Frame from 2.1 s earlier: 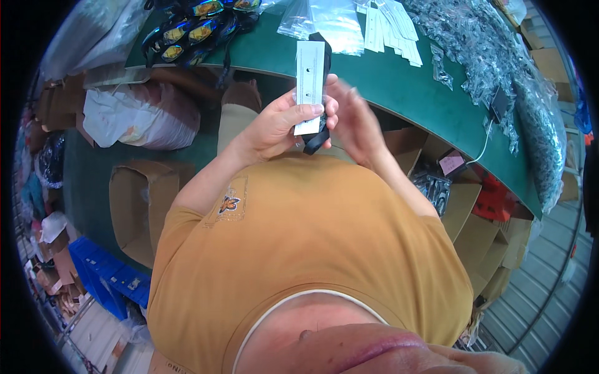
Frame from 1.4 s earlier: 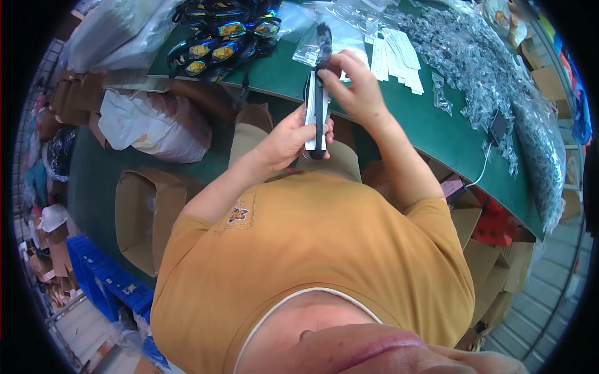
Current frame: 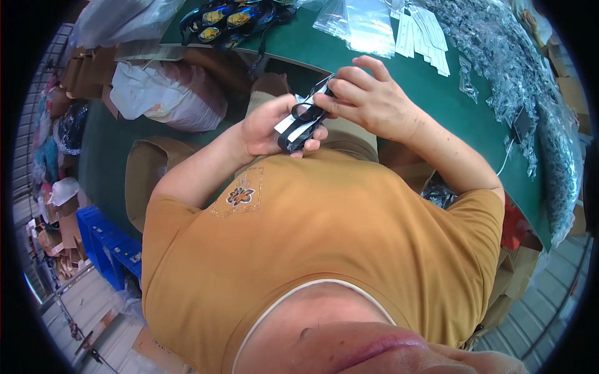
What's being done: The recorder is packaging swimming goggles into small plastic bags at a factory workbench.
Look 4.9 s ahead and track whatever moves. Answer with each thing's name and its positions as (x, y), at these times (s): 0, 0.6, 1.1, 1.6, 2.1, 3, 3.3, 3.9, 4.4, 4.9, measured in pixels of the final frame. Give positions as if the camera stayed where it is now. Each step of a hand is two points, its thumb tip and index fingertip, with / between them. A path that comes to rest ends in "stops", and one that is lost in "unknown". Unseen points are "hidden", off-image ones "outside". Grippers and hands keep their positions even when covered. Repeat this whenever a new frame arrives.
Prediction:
black swimming goggles with white card insert: (307, 116) (314, 130) (373, 107) (362, 120) (357, 104) (291, 98) (268, 100) (270, 96) (293, 102) (299, 139)
small clear plastic bag: (370, 30) (370, 30) (372, 25) (370, 47) (326, 116) (271, 117) (253, 124) (256, 118) (274, 112) (288, 127)
left hand: (305, 100)/(329, 115) (325, 111)/(335, 137) (363, 46)/(369, 32) (344, 70)/(343, 66) (313, 110)/(315, 111) (265, 124)/(269, 123) (245, 126)/(248, 124) (257, 125)/(254, 125) (274, 126)/(273, 128) (296, 127)/(293, 123)
right hand: (342, 108)/(323, 97) (336, 129)/(322, 106) (364, 119)/(371, 107) (356, 134)/(362, 120) (340, 120)/(340, 108) (289, 116)/(290, 106) (266, 125)/(266, 116) (264, 118)/(267, 112) (289, 120)/(287, 112) (302, 141)/(293, 130)

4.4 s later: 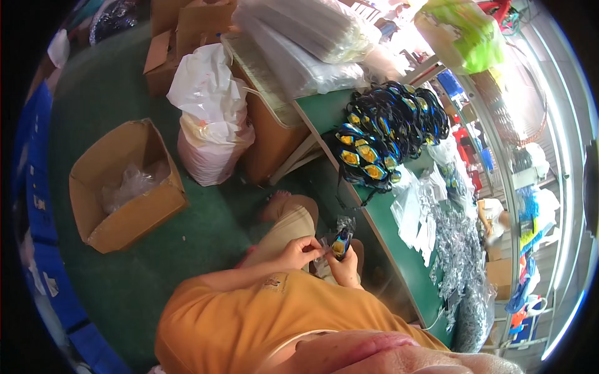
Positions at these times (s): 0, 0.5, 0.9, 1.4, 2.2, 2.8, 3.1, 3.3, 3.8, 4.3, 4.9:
black swimming goggles with white card insert: (342, 243) (341, 274) (343, 267) (329, 264) (343, 270) (321, 269) (326, 264) (322, 265) (310, 256) (313, 249) (311, 247)
small clear plastic bag: (329, 243) (335, 261) (340, 259) (337, 255) (351, 240) (337, 251) (335, 247) (326, 254) (314, 247) (314, 237) (309, 237)
left hand: (322, 253)/(319, 253) (329, 260)/(325, 255) (329, 247)/(328, 246) (320, 244)/(323, 240) (332, 253)/(329, 252) (317, 270)/(314, 268) (327, 273)/(325, 268) (329, 260)/(327, 257) (321, 252)/(321, 248) (322, 248)/(320, 243) (312, 240)/(314, 245)
right hand: (328, 253)/(332, 247) (339, 275)/(345, 267) (338, 276)/(345, 267) (327, 276)/(331, 268) (350, 258)/(342, 263) (321, 267)/(315, 265) (321, 271)/(318, 262) (321, 272)/(318, 262) (312, 263)/(305, 256) (315, 259)/(308, 254) (315, 259)/(308, 252)

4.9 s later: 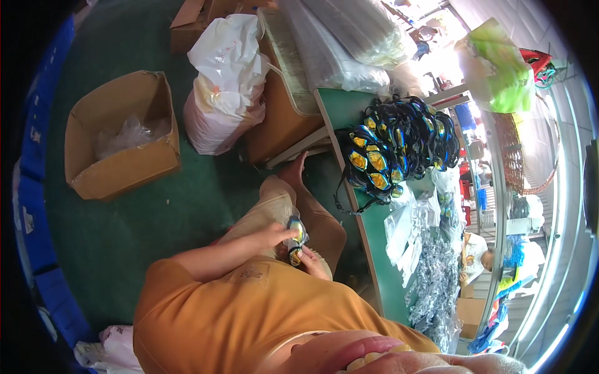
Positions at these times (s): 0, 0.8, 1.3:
black swimming goggles with white card insert: (296, 241) (309, 240) (303, 246)
small clear plastic bag: (297, 231) (311, 221) (305, 235)
left hand: (299, 235)/(299, 240) (307, 252)/(309, 232) (305, 246)/(306, 244)
right hand: (297, 255)/(291, 246) (304, 253)/(307, 243) (294, 256)/(301, 246)

